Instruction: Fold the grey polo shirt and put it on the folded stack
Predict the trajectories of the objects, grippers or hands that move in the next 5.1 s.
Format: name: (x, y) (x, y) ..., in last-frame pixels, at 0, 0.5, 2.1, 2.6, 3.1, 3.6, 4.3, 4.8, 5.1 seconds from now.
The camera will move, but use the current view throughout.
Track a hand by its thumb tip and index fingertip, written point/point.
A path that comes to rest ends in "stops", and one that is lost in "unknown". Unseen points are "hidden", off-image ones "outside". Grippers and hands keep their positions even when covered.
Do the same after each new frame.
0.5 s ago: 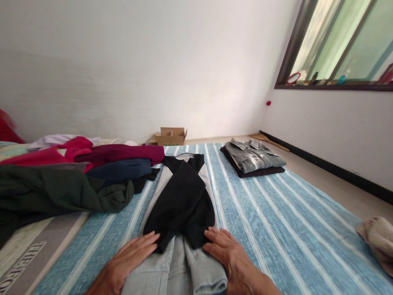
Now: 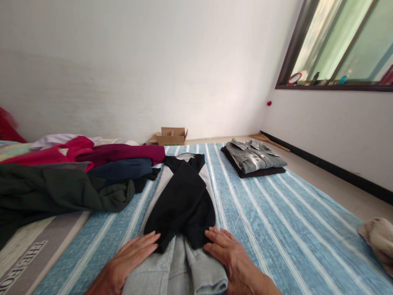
grey polo shirt with black sleeves: (181, 217) (181, 217) (181, 217) (181, 217) (181, 206) (190, 206) stops

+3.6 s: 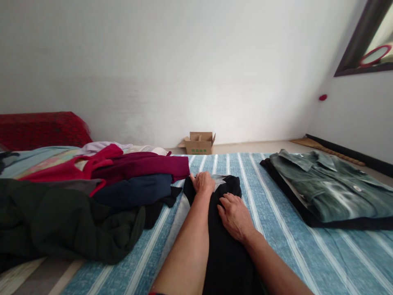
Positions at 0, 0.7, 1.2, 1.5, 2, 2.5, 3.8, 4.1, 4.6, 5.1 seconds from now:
left hand: (207, 180)/(210, 180) (207, 180)/(210, 180) (209, 179)/(214, 177) (210, 179)/(215, 177) (213, 178)/(218, 171) (215, 177)/(217, 175) (223, 175)/(223, 177) (223, 176)/(225, 176) (222, 179)/(223, 177) (225, 181)/(223, 180)

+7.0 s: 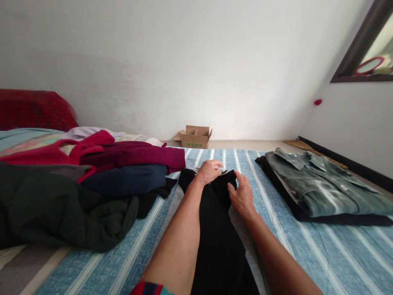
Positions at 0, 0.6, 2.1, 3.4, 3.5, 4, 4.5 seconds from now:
grey polo shirt with black sleeves: (218, 238) (218, 239) (219, 244) (204, 256) (203, 257) (204, 291) (204, 291)
left hand: (219, 173)/(224, 169) (220, 174)/(228, 168) (208, 177)/(210, 175) (209, 177)/(209, 176) (210, 178)/(209, 177) (218, 186)/(211, 178) (224, 191)/(219, 180)
right hand: (231, 183)/(233, 171) (225, 173)/(225, 174) (221, 177)/(220, 179) (207, 237)/(208, 217) stops

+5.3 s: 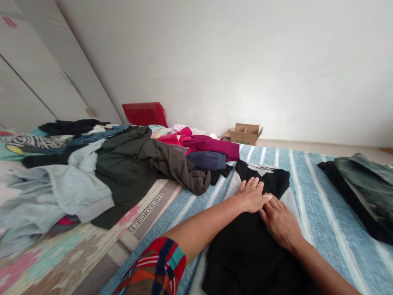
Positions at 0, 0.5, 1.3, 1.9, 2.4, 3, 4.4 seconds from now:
left hand: (271, 195)/(263, 183) (270, 209)/(259, 193) (264, 264)/(258, 232) (261, 272)/(258, 238) (248, 269)/(255, 252) (190, 289)/outside (188, 293)/outside
right hand: (260, 209)/(259, 199) (261, 209)/(261, 197) (261, 232)/(261, 216) (266, 262)/(264, 239) outside outside outside

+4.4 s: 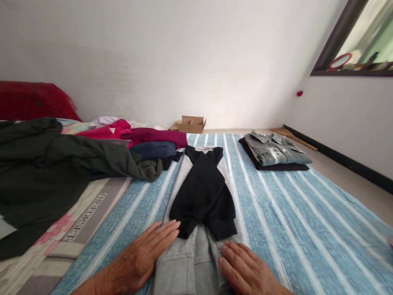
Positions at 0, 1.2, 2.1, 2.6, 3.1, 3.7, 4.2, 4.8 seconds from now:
grey polo shirt with black sleeves: (203, 211) (203, 211) (203, 211) (202, 202) (205, 157) (204, 169) stops
left hand: (153, 254)/(180, 235) (171, 253)/(185, 234) (173, 251)/(186, 232) (169, 222)/(184, 209) (188, 138)/(189, 139) (189, 151)/(188, 150) (189, 149)/(187, 150) (191, 147)/(187, 148)
right hand: (233, 282)/(219, 263) (234, 272)/(228, 253) (231, 267)/(223, 244) (232, 233)/(223, 221) (218, 141)/(220, 141) (214, 150)/(215, 150) (215, 150)/(217, 151) (214, 150)/(220, 151)

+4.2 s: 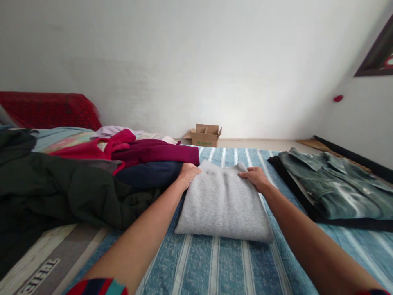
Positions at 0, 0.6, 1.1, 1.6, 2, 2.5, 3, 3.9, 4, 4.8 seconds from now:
grey polo shirt with black sleeves: (223, 202) (223, 204) (223, 199) (244, 210) (241, 261) (238, 258) (239, 256) (248, 262) (250, 269) outside
left hand: (203, 172)/(201, 172) (206, 168)/(202, 169) (206, 159)/(201, 158) (192, 238)/(201, 235) outside (205, 194)/(207, 188) (223, 191)/(214, 193) (220, 198)/(209, 200) (215, 208)/(208, 209) unknown
right hand: (239, 174)/(243, 176) (238, 173)/(247, 176) (242, 164)/(250, 165) (298, 229)/(296, 217) outside/(310, 289) outside outside (301, 289)/(298, 281) (310, 281)/(305, 272) (249, 216)/(252, 214)

